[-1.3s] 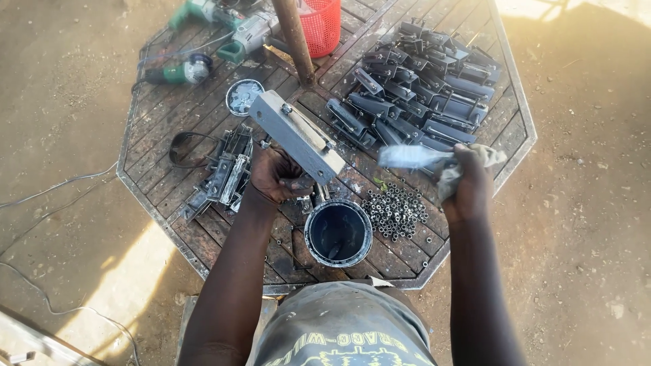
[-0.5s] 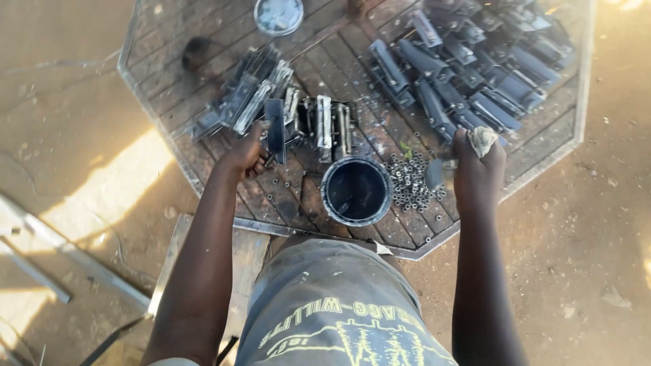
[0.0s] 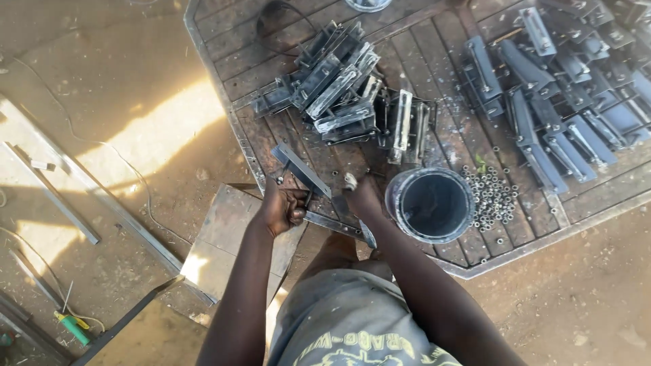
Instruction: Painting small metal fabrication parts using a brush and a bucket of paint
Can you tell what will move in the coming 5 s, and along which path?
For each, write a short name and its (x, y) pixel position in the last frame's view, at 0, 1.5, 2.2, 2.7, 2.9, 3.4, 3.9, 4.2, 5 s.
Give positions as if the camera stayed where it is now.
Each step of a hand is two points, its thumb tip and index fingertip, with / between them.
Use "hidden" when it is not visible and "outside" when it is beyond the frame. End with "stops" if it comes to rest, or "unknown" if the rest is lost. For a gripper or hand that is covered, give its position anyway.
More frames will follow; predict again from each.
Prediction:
paintbrush with rag-wrapped handle: (356, 208) (396, 167) (402, 161) (396, 162) (395, 161) (389, 163) (411, 158) (442, 157) (521, 23)
metal angle bracket with bolts: (303, 175) (357, 129) (367, 123) (370, 120) (370, 121) (380, 121) (401, 126) (429, 130) (517, 0)
left hand: (267, 174)/(315, 197) (338, 114)/(357, 157) (347, 104)/(359, 143) (347, 103)/(367, 143) (350, 103)/(367, 145) (369, 108)/(376, 131) (390, 115)/(395, 142) (411, 123)/(424, 164) (423, 91)/(421, 100)
right hand: (350, 193)/(353, 192) (378, 146)/(380, 153) (389, 136)/(388, 140) (379, 135)/(384, 135) (379, 138)/(385, 134) (373, 149)/(382, 137) (398, 149)/(419, 112) (442, 153)/(464, 117) (522, 14)/(531, 24)

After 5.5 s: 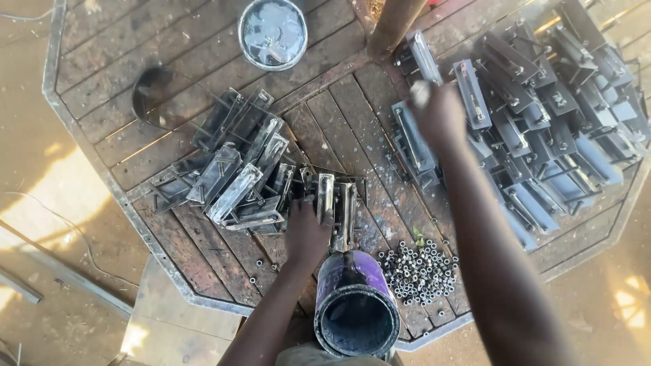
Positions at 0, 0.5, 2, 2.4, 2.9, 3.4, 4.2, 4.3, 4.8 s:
paintbrush with rag-wrapped handle: (420, 97) (407, 195) (396, 324) (397, 310) stops
metal angle bracket with bolts: (323, 199) (310, 192) (283, 304) (284, 338) (236, 319) (233, 313) (238, 270) (228, 286) (236, 279)
left hand: (329, 214)/(313, 204) (329, 221)/(306, 203) (266, 317)/(271, 296) (279, 324)/(285, 308) (235, 315)/(238, 309) (222, 302)/(226, 288) (233, 273)/(238, 269) (218, 279)/(226, 274) (223, 263)/(229, 254)
right hand: (407, 103)/(423, 93) (433, 201)/(419, 202) outside/(424, 354) outside/(303, 359) (236, 358)/(244, 339) (240, 348)/(241, 342) (224, 323)/(237, 301) (219, 335)/(225, 321) (230, 306)/(247, 280)

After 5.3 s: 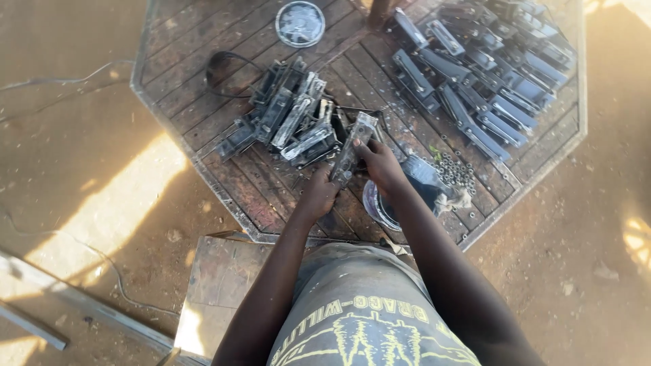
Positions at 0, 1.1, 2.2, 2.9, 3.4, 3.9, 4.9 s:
paintbrush with rag-wrapped handle: (439, 187) (439, 189) (441, 194) (454, 181) (449, 178) (450, 152) (487, 118)
metal angle bracket with bolts: (353, 148) (337, 148) (360, 146) (353, 150) (358, 166) (388, 164) (404, 155)
left hand: (341, 180)/(348, 177) (335, 165)/(322, 158) (341, 160)/(344, 165) (335, 177)/(342, 177) (352, 195)/(358, 197) (366, 183)/(364, 178) (372, 171)/(375, 170)
right hand: (351, 139)/(354, 147) (454, 182)/(449, 183) (445, 190)/(450, 190) (450, 185)/(454, 185) (464, 165)/(456, 169) (468, 143)/(460, 145) (501, 118)/(503, 111)

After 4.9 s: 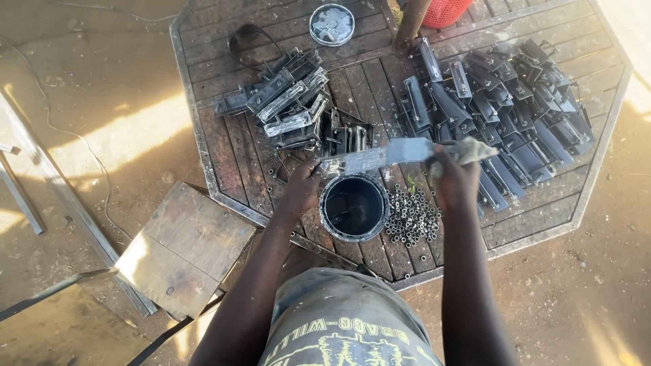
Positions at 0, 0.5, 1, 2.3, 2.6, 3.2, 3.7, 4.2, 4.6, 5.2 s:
paintbrush with rag-wrapped handle: (437, 151) (455, 160) (423, 153) (378, 190) (376, 203) (392, 192) (413, 175) (432, 180) (427, 175) (424, 167)
metal angle bracket with bolts: (355, 162) (358, 159) (357, 159) (330, 157) (339, 160) (346, 175) (343, 178) (347, 184) (346, 181) (342, 172)
left hand: (318, 164)/(324, 166) (319, 161)/(327, 164) (326, 161)/(331, 154) (296, 168)/(302, 171) (305, 167)/(311, 173) (309, 181)/(315, 181) (311, 181)/(317, 176) (301, 188)/(308, 187) (305, 185)/(312, 187) (298, 182)/(305, 181)
right hand: (438, 151)/(446, 146) (453, 162)/(462, 155) (421, 154)/(430, 150) (372, 194)/(375, 189) (373, 208)/(379, 208) (401, 188)/(403, 183) (422, 175)/(429, 171) (440, 178)/(447, 173) (431, 173)/(439, 168) (426, 167)/(430, 158)

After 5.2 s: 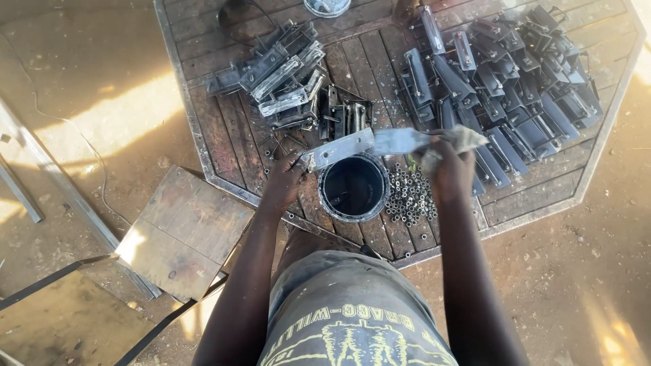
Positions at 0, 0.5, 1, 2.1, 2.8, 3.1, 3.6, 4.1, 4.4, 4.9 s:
paintbrush with rag-wrapped handle: (425, 141) (430, 130) (391, 159) (412, 140) (420, 131) (406, 149) (408, 152) (472, 123) (468, 127) (381, 170)
metal angle bracket with bolts: (340, 149) (340, 146) (350, 148) (353, 140) (352, 142) (360, 145) (358, 142) (360, 152) (363, 150) (348, 124)
left hand: (294, 162)/(302, 160) (304, 162)/(312, 163) (315, 156)/(314, 166) (326, 155)/(326, 164) (322, 152)/(321, 164) (323, 155)/(320, 167) (325, 150)/(320, 163) (323, 160)/(317, 173) (328, 155)/(323, 169) (325, 139)/(330, 151)
right hand: (427, 141)/(432, 132) (430, 130)/(439, 122) (393, 156)/(395, 143) (406, 153)/(407, 138) (420, 135)/(417, 128) (407, 146)/(407, 141) (399, 156)/(403, 147) (475, 125)/(482, 120) (465, 134)/(469, 129) (378, 176)/(377, 161)

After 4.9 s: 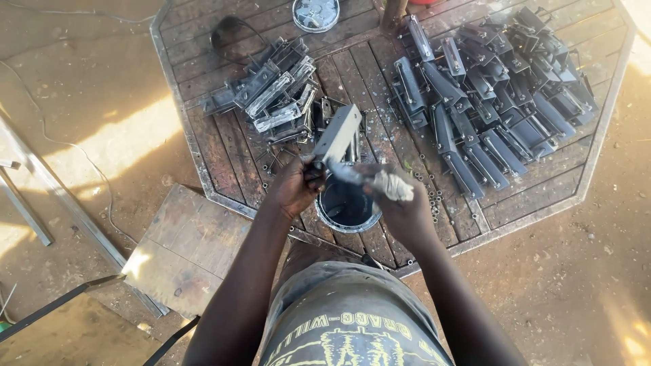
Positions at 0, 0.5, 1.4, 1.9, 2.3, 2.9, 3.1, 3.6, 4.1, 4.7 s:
paintbrush with rag-wrapped handle: (369, 181) (420, 138) (439, 135) (456, 127) (395, 172) (375, 184) (367, 172) (371, 175) (359, 179) (340, 193)
metal angle bracket with bolts: (337, 137) (351, 156) (356, 166) (349, 166) (328, 156) (338, 162) (329, 165) (334, 158) (304, 153) (297, 152)
left hand: (315, 153)/(321, 164) (325, 167)/(326, 178) (325, 183)/(326, 171) (314, 183)/(318, 174) (299, 177)/(304, 170) (318, 178)/(313, 182) (323, 177)/(320, 179) (322, 160)/(319, 188) (280, 172)/(285, 182) (270, 170)/(278, 181)
right hand: (367, 187)/(364, 173) (416, 134)/(416, 130) (435, 131)/(436, 122) (451, 126)/(455, 118) (411, 175)/(414, 174) (341, 184)/(335, 169) (334, 177)/(331, 168) (333, 178)/(335, 174) (358, 170)/(364, 168) (341, 198)/(339, 186)

